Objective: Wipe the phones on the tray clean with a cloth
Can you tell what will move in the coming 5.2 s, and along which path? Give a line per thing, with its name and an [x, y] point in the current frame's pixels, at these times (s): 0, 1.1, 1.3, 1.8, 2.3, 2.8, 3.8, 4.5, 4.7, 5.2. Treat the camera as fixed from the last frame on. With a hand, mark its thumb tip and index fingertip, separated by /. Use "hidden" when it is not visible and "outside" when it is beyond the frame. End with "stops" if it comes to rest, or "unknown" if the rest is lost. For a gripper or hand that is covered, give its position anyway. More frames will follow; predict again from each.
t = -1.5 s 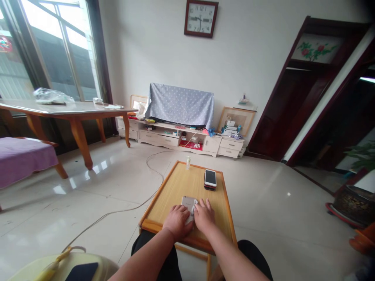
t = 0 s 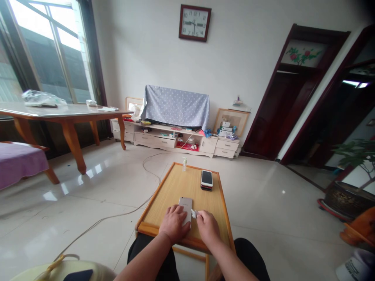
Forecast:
silver smartphone: [185, 211] [192, 212] [191, 211] [191, 212] [194, 212] stops
small white cloth: [195, 214] [191, 215] [195, 210] [191, 213] [185, 217] [185, 207] [187, 213] [203, 208] [190, 215] [203, 210]
left hand: [189, 223]/[187, 218] [186, 226]/[190, 215] [188, 225]/[188, 209] [188, 223]/[184, 213] [184, 222]/[183, 206] [184, 221]/[183, 206] [184, 221]/[184, 208] stops
right hand: [200, 215]/[196, 217] [198, 214]/[194, 214] [200, 211]/[197, 211] [195, 216]/[190, 213] [187, 219]/[182, 214] [187, 213]/[184, 208] [187, 216]/[185, 209] [203, 209]/[201, 205] [191, 219]/[189, 212] [205, 211]/[203, 206]

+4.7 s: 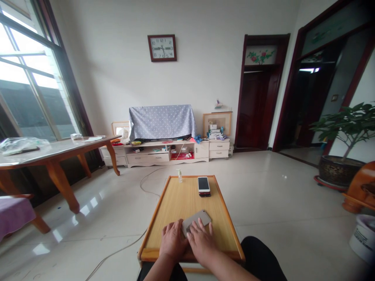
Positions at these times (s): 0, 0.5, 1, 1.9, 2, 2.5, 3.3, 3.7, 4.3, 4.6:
small white cloth: [189, 229] [202, 220] [188, 232] [204, 216] [197, 222] [201, 220] [188, 226] [186, 228] [194, 217] [197, 212]
right hand: [190, 232]/[188, 226] [203, 220]/[202, 215] [188, 236]/[185, 229] [203, 218]/[202, 217] [195, 225]/[195, 222] [200, 220]/[200, 217] [189, 229]/[187, 224] [186, 229]/[184, 223] [183, 225]/[179, 223] [198, 211]/[195, 211]

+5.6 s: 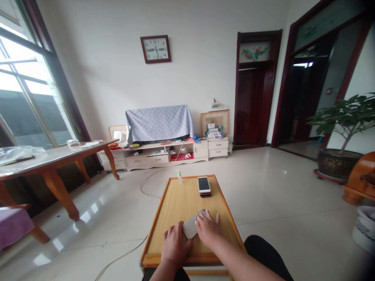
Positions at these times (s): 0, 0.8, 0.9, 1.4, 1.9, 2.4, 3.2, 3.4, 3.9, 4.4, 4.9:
small white cloth: [199, 219] [184, 227] [185, 231] [187, 220] [194, 229] [198, 228] [204, 223] [201, 218] [205, 223] [204, 215] [208, 215]
right hand: [198, 220]/[195, 218] [184, 231]/[179, 227] [186, 236]/[180, 231] [188, 224]/[183, 223] [195, 232]/[190, 228] [200, 231]/[195, 225] [205, 228]/[201, 223] [202, 221]/[198, 218] [207, 227]/[204, 221] [205, 217]/[201, 212] [211, 213]/[208, 215]

